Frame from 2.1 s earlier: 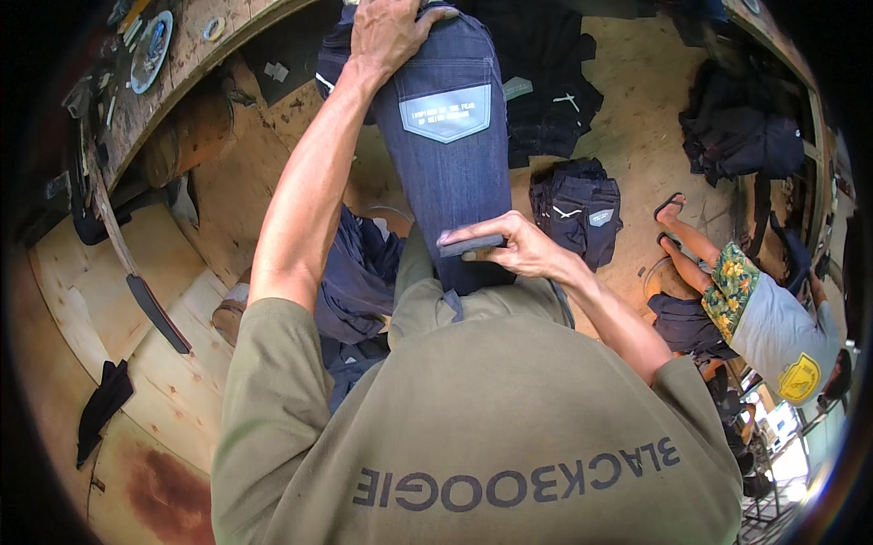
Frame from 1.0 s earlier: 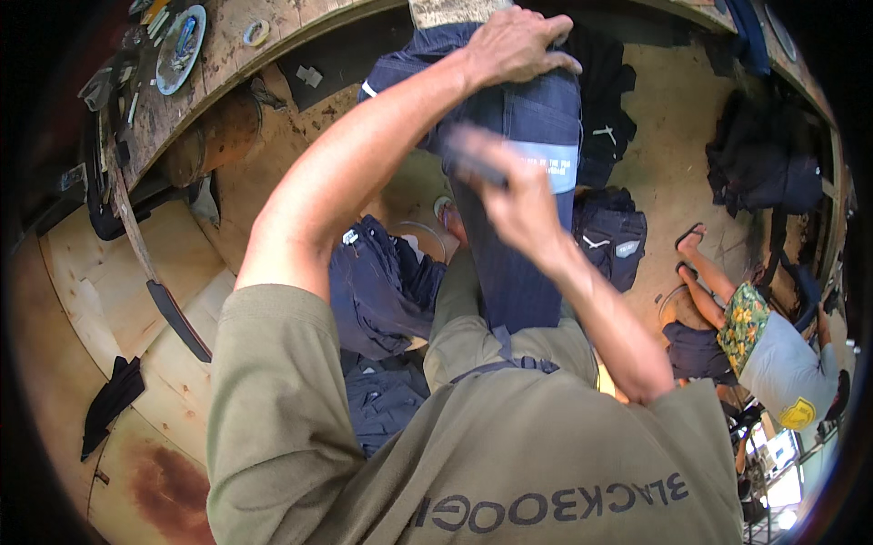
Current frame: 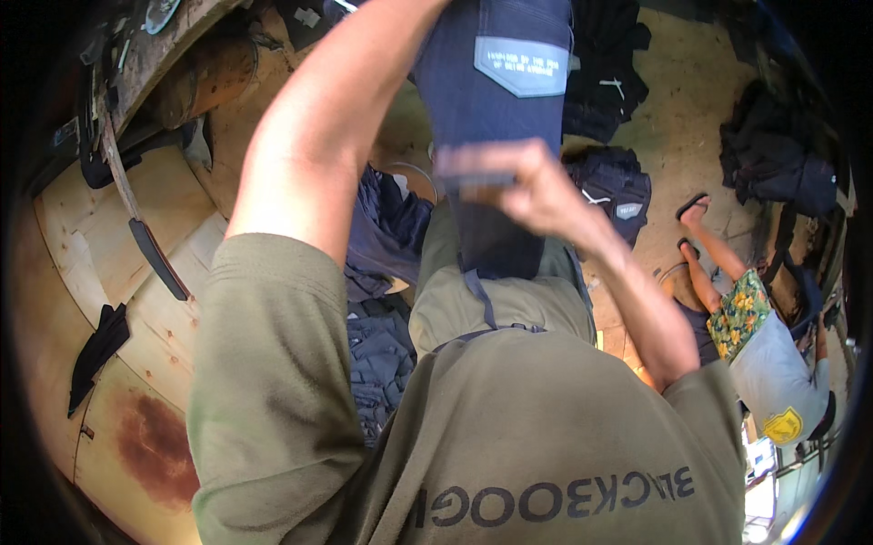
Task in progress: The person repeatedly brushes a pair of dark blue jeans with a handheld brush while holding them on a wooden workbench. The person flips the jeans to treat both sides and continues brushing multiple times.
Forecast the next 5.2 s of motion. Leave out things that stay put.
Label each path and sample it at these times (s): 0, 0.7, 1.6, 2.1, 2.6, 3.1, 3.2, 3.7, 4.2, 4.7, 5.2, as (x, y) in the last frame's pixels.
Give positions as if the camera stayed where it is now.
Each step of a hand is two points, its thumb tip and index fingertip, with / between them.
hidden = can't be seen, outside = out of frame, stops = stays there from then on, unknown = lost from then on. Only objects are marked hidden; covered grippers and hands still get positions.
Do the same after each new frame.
dark handheld brush block: (476, 180) (480, 1) (619, 399) (590, 268) (476, 280) (338, 302) (375, 311) (569, 147) (528, 292) (521, 287) (470, 257)
dark blue jeans with printed pockets: (494, 109) (507, 95) (597, 281) (602, 205) stops
dark blue jeans with printed pockets: (387, 229) (387, 229) (387, 229) (387, 229) (372, 209) (327, 258) (355, 265) (517, 188) (485, 125) (503, 118) (501, 105)
left hand: outside (476, 289)/(470, 288) (548, 343)/(550, 325) (378, 249)/(366, 233) (321, 196)/(313, 161) (324, 298)/(320, 289) (345, 314)/(331, 301) (461, 125)/(446, 119) (482, 78)/(444, 2) (456, 32)/outside outside
right hand: (490, 174)/(444, 152) (465, 21)/outside (608, 407)/(613, 397) (587, 274)/(591, 262) (472, 286)/(469, 272) (356, 312)/(345, 299) (391, 331)/(385, 315) (574, 170)/(585, 145) (526, 296)/(519, 285) (513, 297)/(527, 286) (506, 255)/(468, 235)

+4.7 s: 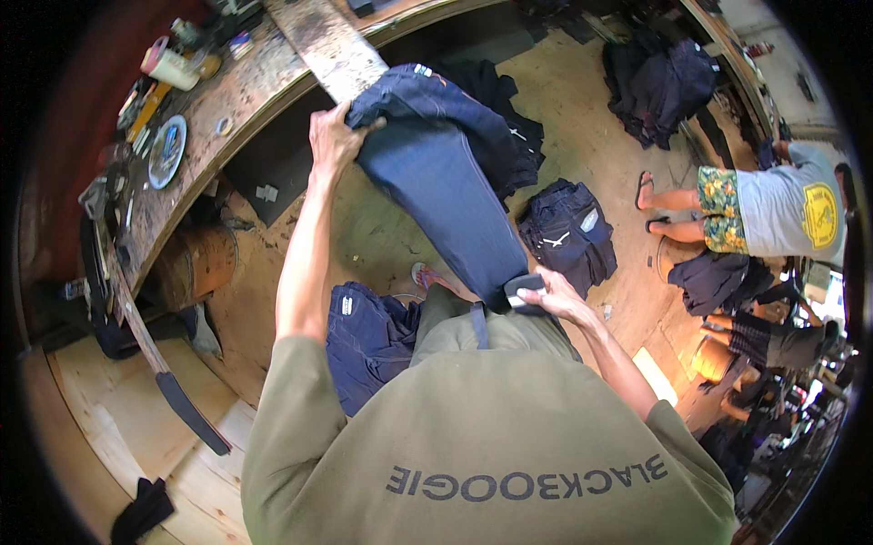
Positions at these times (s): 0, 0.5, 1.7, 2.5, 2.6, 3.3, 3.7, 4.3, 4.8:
dark handheld brush block: (525, 290) (466, 271) (459, 239) (454, 217) (426, 150) (412, 164) (500, 159) (490, 253) (529, 223)
dark blue jeans with printed pockets: (439, 177) (432, 167) (416, 147) (421, 156) (429, 171) (446, 200) (443, 191) (467, 249) (471, 277)
left hand: (382, 126)/(360, 108) (387, 90)/(364, 81) (385, 72)/(361, 61) (381, 73)/(354, 67) (381, 72)/(354, 67) (379, 73)/(350, 68) (484, 260)/(457, 256) (445, 339)/(425, 337) (408, 312)/(397, 306)
right hand: (523, 298)/(531, 289) (493, 259)/(454, 250) (474, 223)/(432, 239) (470, 197)/(427, 203) (460, 175)/(417, 182) (445, 187)/(404, 197) (500, 166)/(482, 163) (490, 248)/(491, 230) (521, 205)/(505, 212)

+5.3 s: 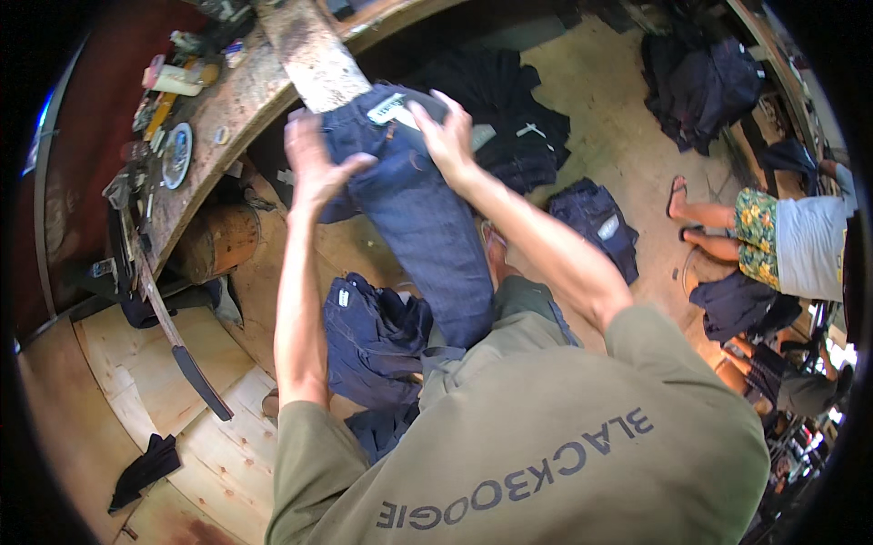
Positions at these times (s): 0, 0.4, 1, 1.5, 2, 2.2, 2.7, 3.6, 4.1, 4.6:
dark handheld brush block: (424, 113) (416, 221) (410, 226) (366, 164) (411, 254) (385, 176) (420, 230) (461, 247) (419, 143) (404, 290)
dark blue jeans with printed pockets: (412, 204) (410, 195) (405, 176) (401, 182) (394, 171) (400, 187) (396, 178) (413, 197) (416, 217) (455, 260)
left hand: (362, 160)/(313, 115) (400, 154)/(377, 136) (396, 111)/(361, 82) (384, 94)/(362, 83) (382, 90)/(361, 78) (381, 88)/(361, 79) (380, 87)/(362, 73) (369, 113)/(326, 107) (457, 336)/(459, 350) (381, 259)/(356, 239)
right hand: (409, 120)/(421, 111) (405, 223)/(420, 181) (408, 223)/(382, 205) (407, 209)/(360, 208) (437, 233)/(382, 239) (431, 219)/(382, 224) (445, 211)/(391, 215) (467, 249)/(446, 245) (411, 124)/(405, 127) (397, 308)/(393, 271)

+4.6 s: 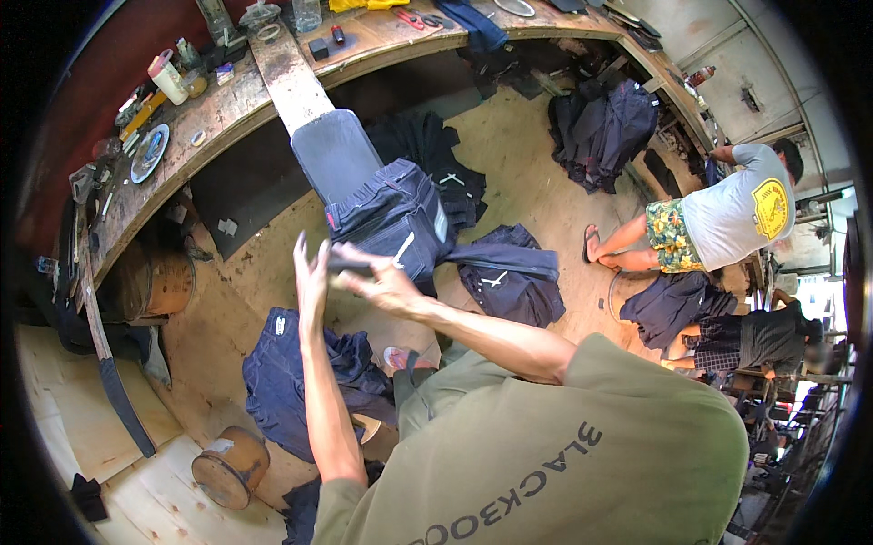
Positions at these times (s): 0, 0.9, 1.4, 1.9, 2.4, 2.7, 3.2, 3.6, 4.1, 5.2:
dark handheld brush block: (351, 264) (333, 208) (341, 196) (373, 205) (355, 155) (342, 129) (370, 211) (336, 187) (381, 148) (415, 241)
dark blue jeans with printed pockets: (398, 232) (355, 184) (352, 178) (351, 179) (351, 183) (350, 182) (352, 176) (357, 195) (363, 206) (377, 259)
left hand: (328, 247)/(304, 237) (327, 115)/(306, 115) (311, 110)/(293, 98) (303, 111)/(289, 111) (296, 111)/(281, 109) (302, 106)/(283, 103) (301, 106)/(282, 101) (299, 105)/(282, 102) (375, 231)/(356, 249) (340, 337)/(320, 328)
right hand: (344, 280)/(341, 247) (357, 202)/(318, 195) (362, 196)/(325, 193) (383, 189)/(347, 195) (378, 152)/(339, 151) (366, 139)/(330, 135) (375, 197)/(342, 205) (345, 188)/(318, 190) (378, 160)/(370, 156) (416, 232)/(414, 237)

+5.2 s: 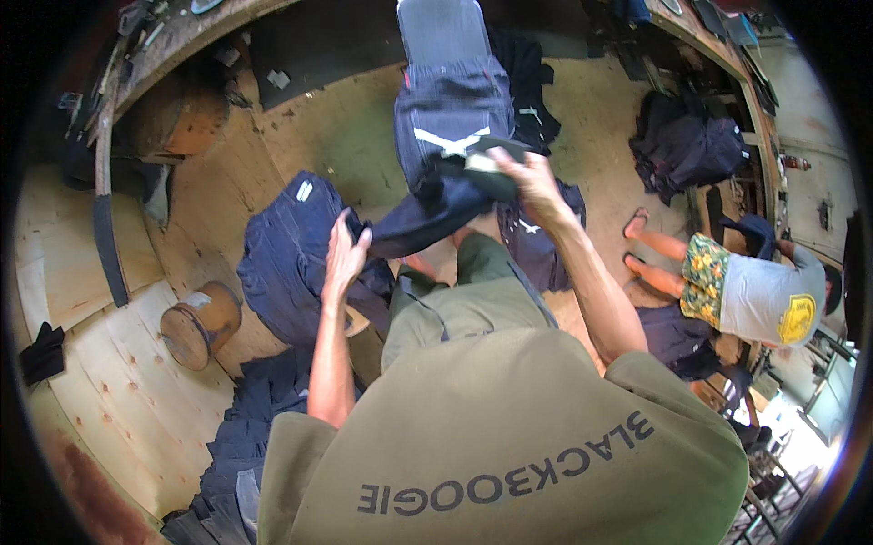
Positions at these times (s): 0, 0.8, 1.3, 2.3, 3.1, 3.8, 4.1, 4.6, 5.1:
dark handheld brush block: (496, 155) (486, 54) (438, 113) (478, 126) (409, 39) (443, 55) (466, 36) (477, 2) (462, 148)
dark blue jeans with printed pockets: (447, 157) (420, 102) (442, 108) (439, 119) (458, 126) (436, 126) (424, 143) (431, 116) (467, 203)
left hand: (370, 223)/(350, 206) (349, 15)/(336, 21) (454, 5)/outside outside outside outside outside (456, 199)/(447, 203) (419, 237)/(382, 211)
right hand: (504, 147)/(496, 151) (487, 44)/(477, 56) (464, 121)/(425, 91) (475, 119)/(454, 106) (419, 43)/(409, 21) (467, 68)/(425, 47) (482, 63)/(447, 35) (472, 5)/(464, 0) (463, 156)/(467, 144)

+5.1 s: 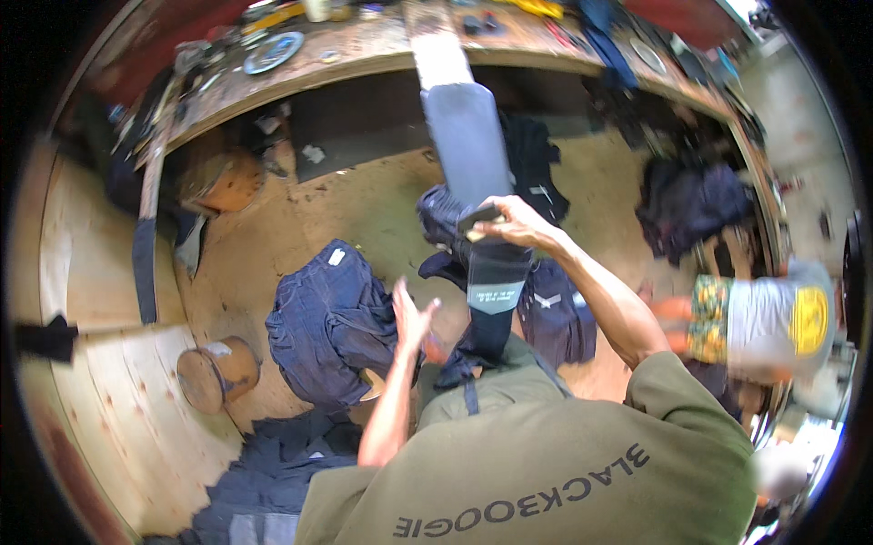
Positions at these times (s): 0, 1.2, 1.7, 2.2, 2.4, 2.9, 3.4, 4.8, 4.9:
dark handheld brush block: (479, 221) (516, 359) (359, 296) (497, 258) (500, 198) (502, 319) (518, 151) (471, 206) (472, 216)
dark blue jeans with printed pockets: (484, 279) (560, 313) stops
dark blue jeans with white label: (331, 324) (345, 326) (341, 305) (457, 284) (496, 256) (464, 317) (463, 178) (467, 168) (466, 164)
left hand: (440, 304)/(408, 279) (307, 293)/(300, 269) (324, 311)/(323, 296) (453, 272)/(456, 244) (481, 215)/(480, 193) (457, 316)/(442, 308) (440, 103)/(429, 95) (470, 97)/(454, 79) (470, 96)/(453, 76)
right hand: (479, 228)/(483, 218) (513, 363)/(511, 353) (376, 300)/(356, 292) (499, 269)/(488, 250) (507, 212)/(505, 197) (507, 326)/(509, 315) (511, 159)/(512, 150) (488, 196)/(450, 177) (484, 205)/(451, 189)

